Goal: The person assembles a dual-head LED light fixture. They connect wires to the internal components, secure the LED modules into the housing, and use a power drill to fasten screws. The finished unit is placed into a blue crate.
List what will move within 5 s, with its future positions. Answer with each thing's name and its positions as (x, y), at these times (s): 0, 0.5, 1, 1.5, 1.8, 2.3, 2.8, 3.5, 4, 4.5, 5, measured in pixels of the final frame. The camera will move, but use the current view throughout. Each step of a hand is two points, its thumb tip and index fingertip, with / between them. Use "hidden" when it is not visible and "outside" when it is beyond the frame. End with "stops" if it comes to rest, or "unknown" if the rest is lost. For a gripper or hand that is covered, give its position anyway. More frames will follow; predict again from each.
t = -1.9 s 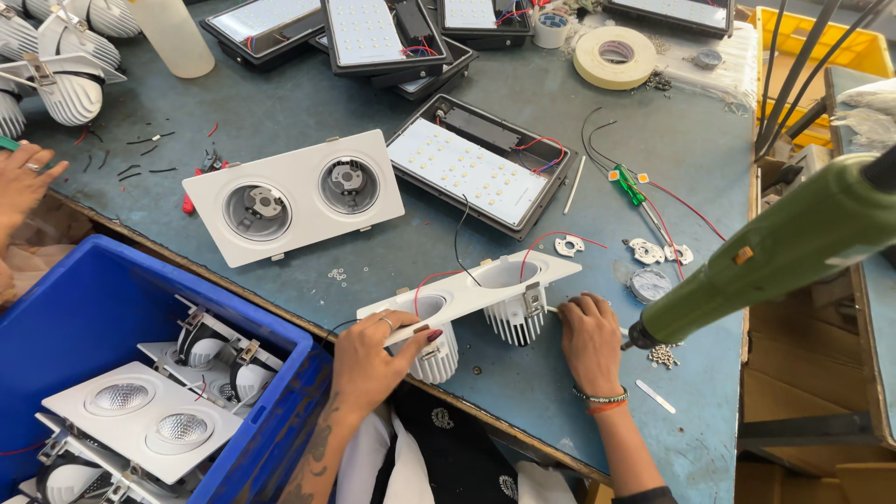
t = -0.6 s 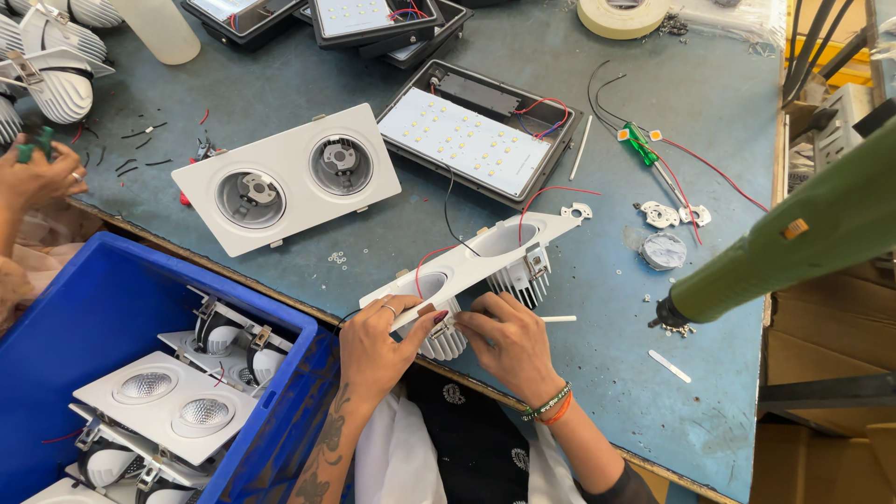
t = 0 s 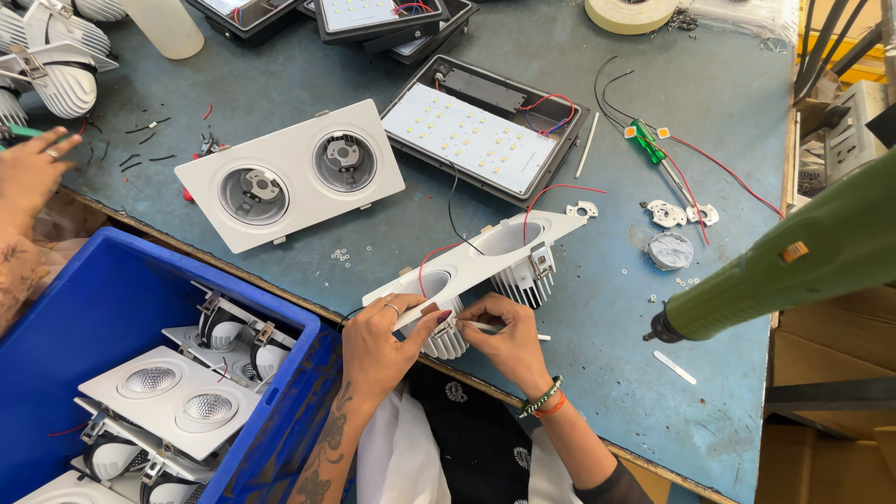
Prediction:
white dual-head light fixture with red and black wires: (476, 267) (479, 265) (452, 271) (452, 271) (452, 271) (452, 271) (452, 271) (452, 271) (468, 270) stops
thin white sleeve tube: (497, 330) (493, 327) (479, 345) (499, 387) (473, 360) (462, 368) (466, 356) (475, 368) (513, 354) (513, 347) (542, 347)
left hand: (444, 314)/(427, 306) (427, 314)/(409, 292) (474, 353)/(474, 344) (474, 364)/(476, 358) (470, 367)/(472, 361) (465, 373)/(471, 363) (467, 360)/(465, 363) (463, 353)/(454, 351) (403, 323)/(396, 310) (409, 311)/(409, 297) (410, 310)/(411, 300)
right hand: (464, 323)/(462, 319) (472, 323)/(471, 315) (492, 351)/(490, 338) (498, 358)/(492, 351) (492, 363)/(491, 353) (483, 368)/(487, 358) (480, 363)/(483, 350) (481, 354)/(476, 354) (474, 334)/(475, 324) (469, 331)/(467, 319) (462, 330)/(458, 321)

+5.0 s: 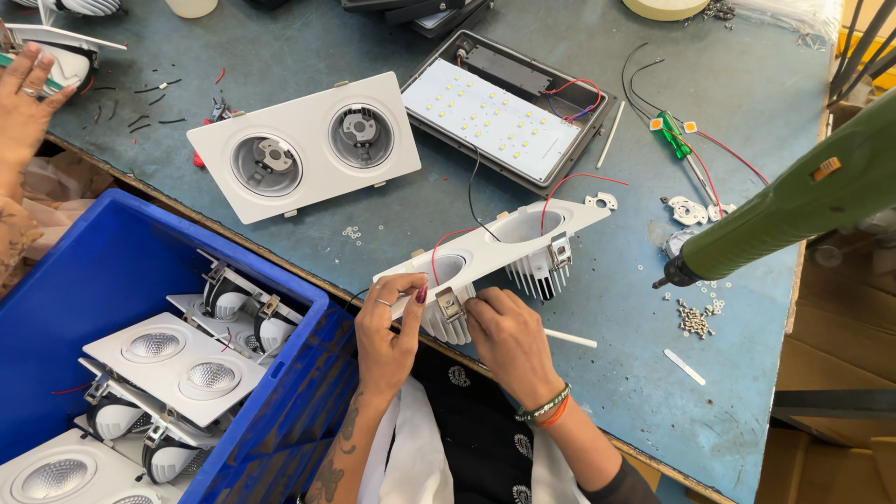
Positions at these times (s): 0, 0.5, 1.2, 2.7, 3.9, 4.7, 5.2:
white dual-head light fixture with red and black wires: (490, 255) (490, 255) (488, 255) (486, 258) (540, 362) (528, 325) (515, 306)
thin white sleeve tube: (553, 335) (552, 338) (557, 343) (492, 316) (631, 260) (553, 226) (537, 187)
left hand: (421, 291)/(422, 280) (423, 291)/(424, 282) (424, 290)/(425, 284) (419, 304)/(429, 275) (480, 338)/(485, 306) (533, 208)/(521, 218) (553, 213)/(543, 220)
right hand: (471, 314)/(467, 304) (474, 308)/(474, 291) (482, 317)/(473, 305) (504, 288)/(492, 289) (595, 348)/(584, 326) (661, 356)/(671, 337) (625, 321)/(681, 298)

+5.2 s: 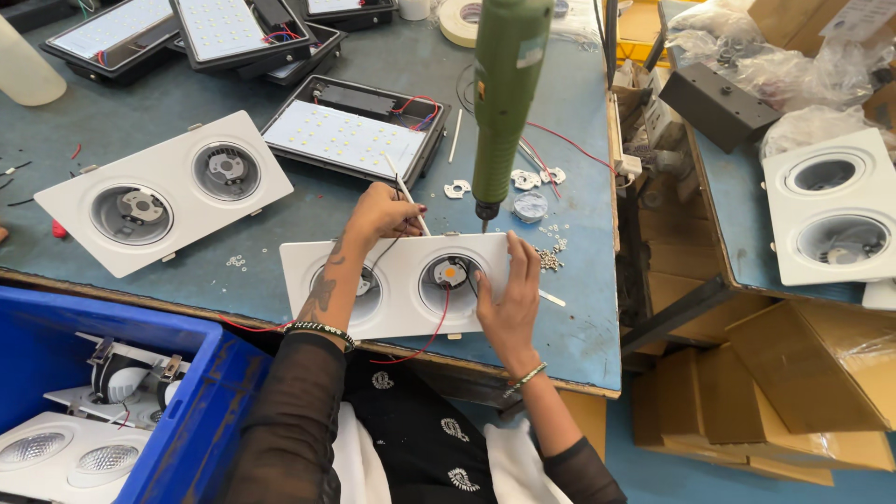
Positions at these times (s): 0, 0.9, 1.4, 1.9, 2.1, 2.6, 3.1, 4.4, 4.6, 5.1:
white dual-head light fixture with red and black wires: (399, 286) (396, 285) (398, 286) (398, 284) (398, 283) (400, 283) (399, 281) (467, 347) (472, 352) (463, 347)
thin white sleeve tube: (406, 193) (407, 185) (408, 187) (407, 185) (405, 187) (411, 184) (415, 184) (447, 238) (436, 244) (447, 248)
left hand: (423, 210)/(417, 219) (426, 231)/(424, 225) (427, 231)/(425, 225) (426, 231)/(424, 226) (427, 233)/(424, 227) (431, 231)/(431, 229) (431, 236)/(429, 234) (419, 251)/(417, 255) (421, 251)/(416, 256) (420, 252)/(427, 255)
right hand: (482, 270)/(511, 238) (452, 273)/(437, 258) (450, 276)/(440, 258) (448, 276)/(439, 253) (441, 279)/(437, 252) (444, 277)/(440, 254) (443, 275)/(437, 253) (517, 387)/(519, 385) (520, 397)/(522, 394) (517, 379)/(517, 375)

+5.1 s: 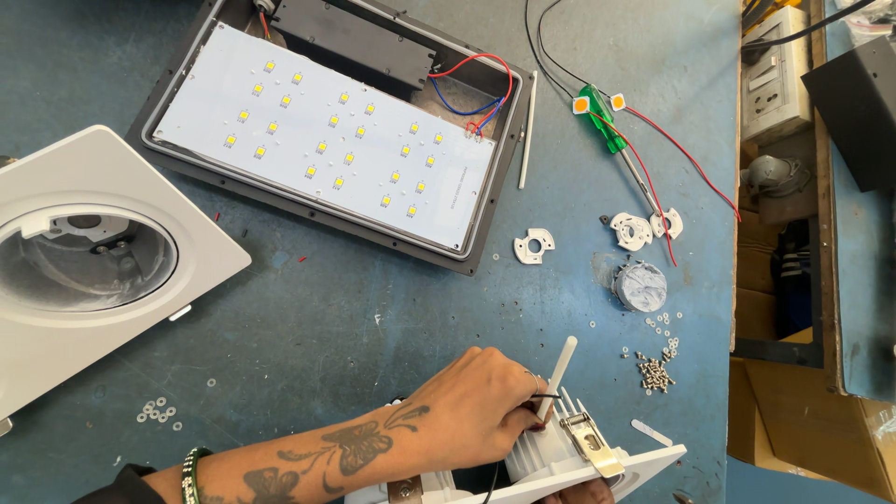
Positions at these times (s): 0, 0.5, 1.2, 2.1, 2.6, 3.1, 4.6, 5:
white dual-head light fixture with red and black wires: (532, 469) (494, 486) (491, 491) (466, 437) (470, 453) (468, 453) (486, 462) (528, 456)
thin white sleeve tube: (556, 378) (597, 335) (560, 301) (557, 288) (588, 350) (574, 343) (524, 326) (523, 340)
left hand: (531, 419)/(537, 415) (547, 404)/(551, 391) (585, 416)/(491, 381) (540, 374)/(530, 357) (547, 447)/(544, 380) (536, 443)/(533, 380) (527, 397)/(521, 390) (519, 409)/(516, 409)
right hand: (563, 452)/(557, 437) (561, 445)/(547, 431) outside/(635, 502) (544, 403)/(525, 382) (529, 424)/(522, 373) (534, 445)/(522, 389) (531, 444)/(533, 408) (546, 442)/(546, 422)

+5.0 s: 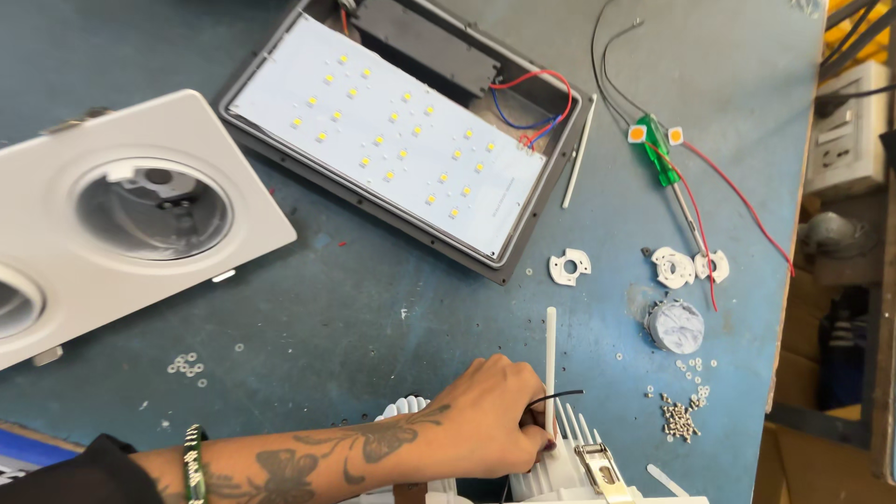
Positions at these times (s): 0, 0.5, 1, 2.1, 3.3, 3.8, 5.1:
white dual-head light fixture with red and black wires: (532, 476) (531, 483) (525, 476) (541, 470) (545, 466) (550, 463) (470, 496)
thin white sleeve tube: (550, 370) (572, 382) (551, 373) (572, 428) (583, 390) (596, 391) (486, 308)
left hand: (539, 442)/(534, 440) (534, 432)/(536, 430) (554, 419)/(549, 412) (542, 430)/(539, 430) (540, 417)/(538, 420) (533, 421)/(541, 417) (577, 414)/(507, 377)
right hand: (547, 459)/(548, 438) (561, 471)/(562, 450) (557, 446)/(560, 426) (558, 440)/(563, 421) (563, 439)/(571, 418) (566, 440)/(574, 419) outside

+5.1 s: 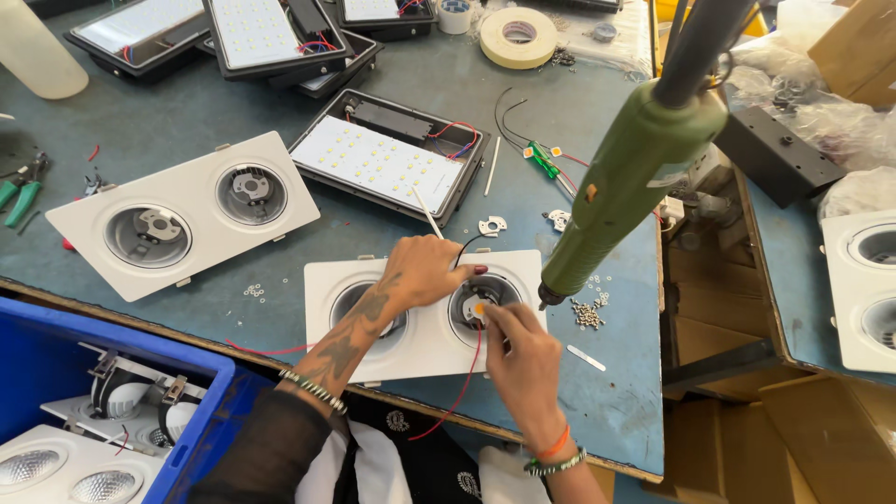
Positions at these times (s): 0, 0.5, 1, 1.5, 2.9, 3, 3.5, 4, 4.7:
white dual-head light fixture with red and black wires: (424, 316) (429, 321) (423, 326) (447, 325) (424, 326) (425, 326) (425, 323) (425, 323) (428, 314)
thin white sleeve tube: (427, 214) (434, 217) (439, 234) (442, 223) (452, 227) (454, 227) (445, 230) (454, 230) (446, 227)
left hand: (484, 270)/(448, 269) (491, 278)/(457, 269) (483, 287)/(463, 278) (487, 291)/(459, 286) (473, 279)/(454, 291) (474, 279)/(455, 292) (481, 278)/(456, 292) (485, 279)/(455, 295) (488, 273)/(458, 285)
right hand: (490, 320)/(486, 306) (479, 305)/(481, 304) (474, 297)/(479, 303) (484, 292)/(475, 301) (477, 302)/(471, 304) (478, 302)/(472, 304) (479, 305)/(480, 299) (479, 304)/(475, 302) (490, 339)/(489, 329)

